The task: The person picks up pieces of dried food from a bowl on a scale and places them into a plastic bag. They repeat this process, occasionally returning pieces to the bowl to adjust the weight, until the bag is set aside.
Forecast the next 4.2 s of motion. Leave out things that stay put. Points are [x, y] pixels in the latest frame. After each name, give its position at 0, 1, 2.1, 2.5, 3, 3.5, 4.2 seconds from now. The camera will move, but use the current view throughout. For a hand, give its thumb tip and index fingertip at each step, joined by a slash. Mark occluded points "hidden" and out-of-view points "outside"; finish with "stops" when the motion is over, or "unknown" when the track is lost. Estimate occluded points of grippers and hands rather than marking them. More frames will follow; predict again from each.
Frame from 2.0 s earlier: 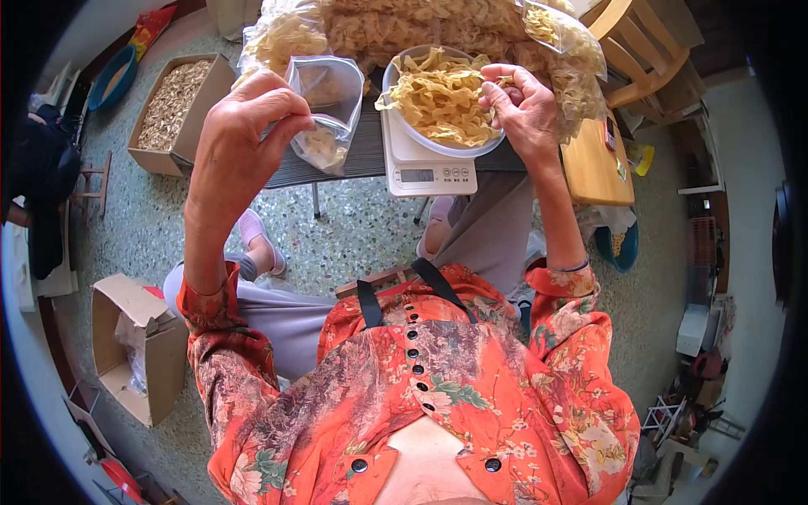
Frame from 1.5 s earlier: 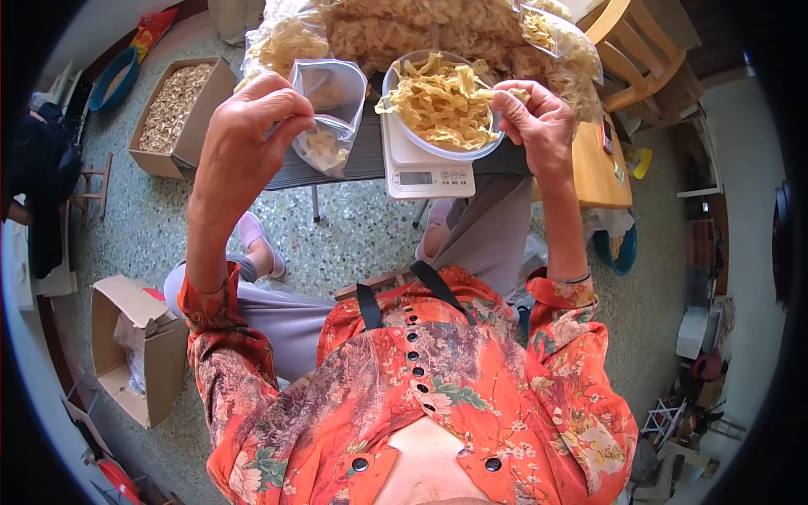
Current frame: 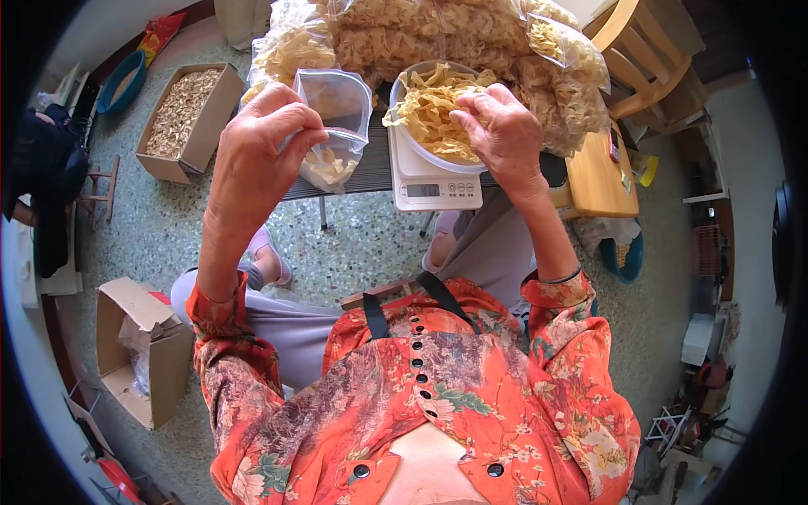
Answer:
small dried yellow food piece: hidden [482, 76] [383, 115] hidden hidden hidden hidden
right hand: [457, 114]/[461, 104] [496, 84]/[497, 85] [378, 89]/[382, 98] [489, 82]/[493, 80] [499, 88]/[497, 82] [431, 68]/[446, 68] [464, 75]/[469, 71]

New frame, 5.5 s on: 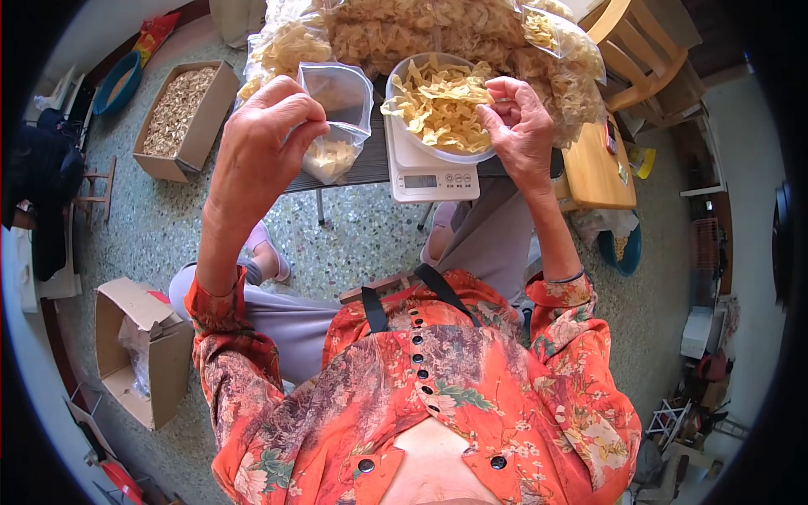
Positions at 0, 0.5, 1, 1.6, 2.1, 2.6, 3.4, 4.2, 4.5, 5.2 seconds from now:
small clear zip bag: [336, 121] [336, 120] [334, 122] [323, 131] [330, 116] [332, 120] [305, 136] [325, 123] [334, 119] [355, 123]
long dried yellow food strip: [477, 91] [475, 71] [351, 91] [328, 76] [327, 83] [300, 72] hidden hidden hidden hidden
broad dried yellow food piece: hidden hidden hidden hidden hidden hidden hidden hidden [480, 79] [496, 69]
left hand: [321, 127]/[318, 118] [321, 126]/[321, 116] [322, 126]/[319, 119] [318, 131]/[313, 123] [319, 132]/[316, 125] [322, 132]/[318, 121] [292, 123]/[278, 114] [306, 122]/[304, 114] [319, 118]/[317, 107] [341, 117]/[343, 108]
right hand: [479, 105]/[487, 86] [497, 95]/[504, 86] [390, 105]/[384, 82] [362, 118]/[334, 110] [367, 70]/[344, 56] [387, 93]/[334, 82] [335, 117]/[340, 104] [446, 52]/[446, 33] [479, 93]/[481, 84] [502, 63]/[500, 63]

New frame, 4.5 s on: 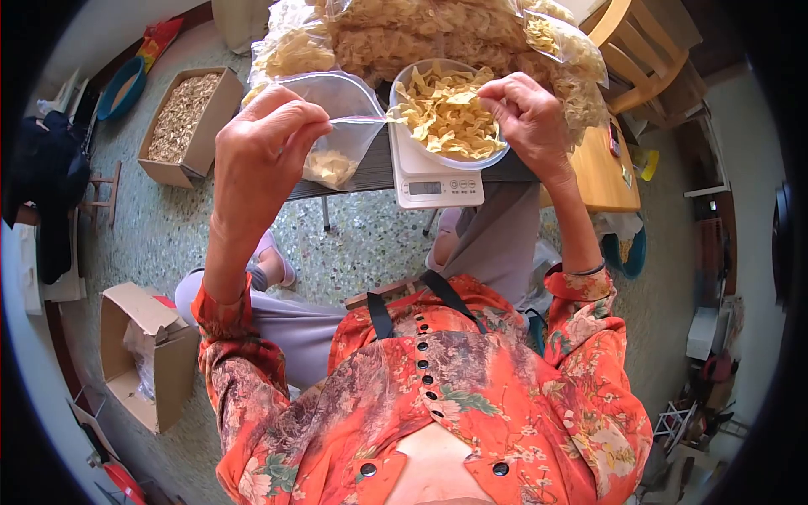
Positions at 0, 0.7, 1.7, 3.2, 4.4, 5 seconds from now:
small clear zip bag: [338, 128] [360, 131] [362, 145] [353, 138] [361, 147] [339, 146]
broad dried yellow food piece: [484, 86] [499, 75] hidden hidden hidden hidden
left hand: [324, 127]/[322, 116] [346, 126]/[347, 116] [364, 153]/[357, 142] [342, 150]/[341, 137] [352, 150]/[349, 137] [329, 149]/[323, 140]
right hand: [483, 99]/[485, 90] [505, 69]/[504, 69] [390, 103]/[396, 98] [496, 84]/[485, 61] [461, 105]/[484, 98] [481, 87]/[482, 81]

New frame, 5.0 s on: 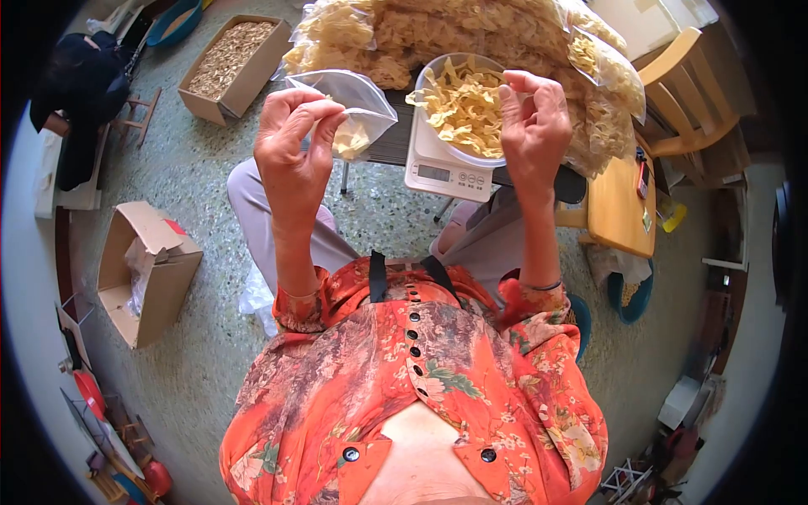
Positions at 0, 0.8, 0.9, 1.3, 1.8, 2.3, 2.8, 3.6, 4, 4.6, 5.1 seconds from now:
thick dried yellow food strip: hidden [489, 93] [496, 85] [520, 78] [516, 74] [451, 80] [365, 107] hidden hidden hidden hidden
left hand: [343, 115]/[339, 106] [355, 118]/[352, 108] [355, 118]/[353, 108] [353, 120]/[352, 110] [352, 120]/[351, 109] [360, 123]/[357, 111] [353, 122]/[348, 111] [352, 120]/[349, 109] [337, 116]/[331, 107] [349, 117]/[345, 106] [350, 118]/[346, 107]
right hand: [501, 89]/[504, 83] [494, 95]/[498, 86] [500, 87]/[505, 81] [533, 70]/[534, 64] [527, 75]/[532, 64] [471, 81]/[489, 64] [378, 103]/[381, 88] [384, 86]/[366, 75] [512, 74]/[516, 65] [478, 107]/[496, 101] [511, 90]/[513, 91]

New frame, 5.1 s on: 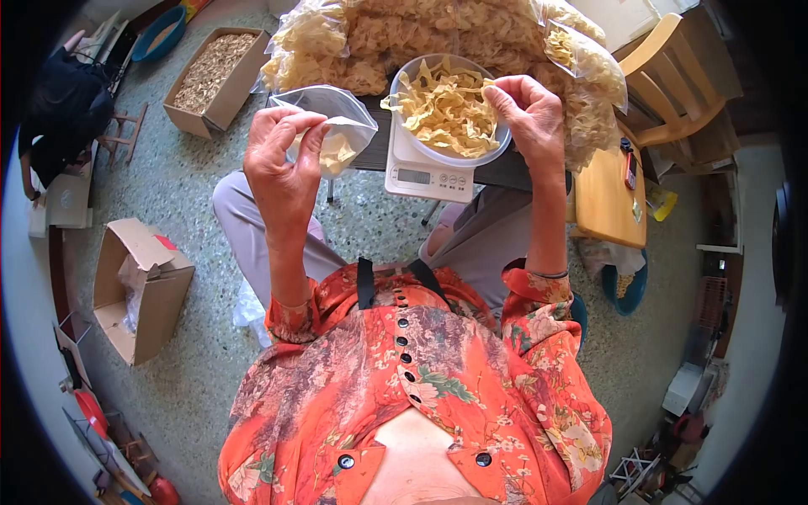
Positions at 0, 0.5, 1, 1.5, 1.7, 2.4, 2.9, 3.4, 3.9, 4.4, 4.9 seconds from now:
curled dried yellow food piece: [481, 87] [380, 87] [331, 115] hidden hidden hidden hidden hidden hidden hidden hidden
thin twisted dried yellow food strip: hidden hidden hidden hidden hidden [476, 86] [467, 74] [354, 108] [328, 121] [329, 111] [324, 105]
left hand: [324, 126]/[319, 115] [337, 130]/[333, 119] [334, 130]/[329, 119] [312, 126]/[306, 118] [320, 129]/[313, 120] [329, 129]/[325, 119] [333, 131]/[329, 122] [336, 135]/[331, 126] [344, 143]/[338, 134] [331, 137]/[327, 129] [326, 132]/[321, 124]
right hand: [485, 87]/[489, 88] [391, 89]/[405, 74] [343, 114]/[341, 99] [479, 70]/[482, 62] [487, 87]/[487, 79] [491, 92]/[491, 83] [492, 92]/[495, 84] [399, 109]/[395, 100] [367, 120]/[355, 111] [369, 106]/[357, 99] [378, 113]/[375, 99]

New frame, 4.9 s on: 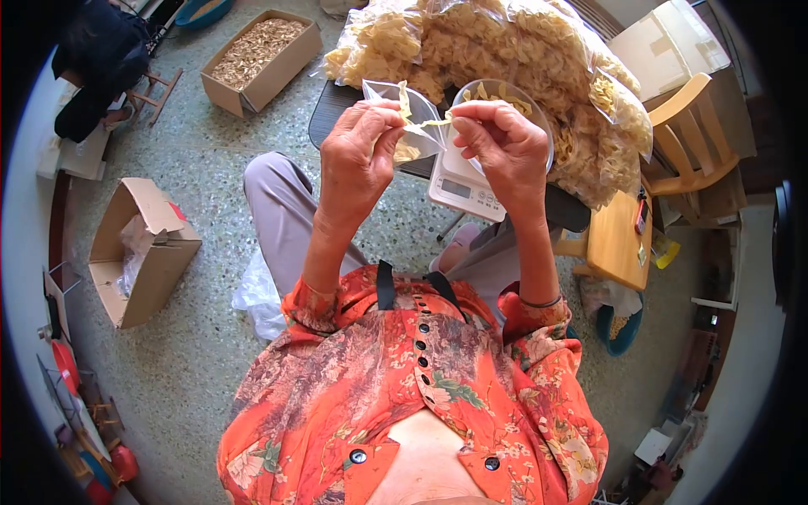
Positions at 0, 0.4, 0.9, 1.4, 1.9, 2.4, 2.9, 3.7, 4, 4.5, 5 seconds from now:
small clear zip bag: [409, 124] [401, 124] [382, 124] [386, 133] [380, 142] [385, 137] [401, 152] [403, 141] [405, 142] [386, 130] [388, 124]
thin twisted dried yellow food strip: [404, 102] [384, 92] hidden hidden hidden hidden hidden hidden hidden hidden hidden
left hand: [400, 128]/[398, 119] [393, 116]/[391, 109] [379, 103]/[371, 97] [365, 151]/[366, 128] [374, 163]/[366, 146] [384, 161]/[375, 145] [388, 160]/[398, 128] [386, 167]/[398, 138] [381, 166]/[395, 133] [367, 167]/[369, 134] [373, 118]/[379, 113]
right hand: [455, 122]/[454, 109] [427, 107]/[411, 96] [403, 113]/[402, 98] [407, 101]/[399, 99] [399, 119]/[400, 112] [405, 116]/[388, 105] [410, 115]/[406, 108] [414, 112]/[414, 105] [415, 112]/[412, 105] [403, 114]/[401, 108] [411, 127]/[415, 117]

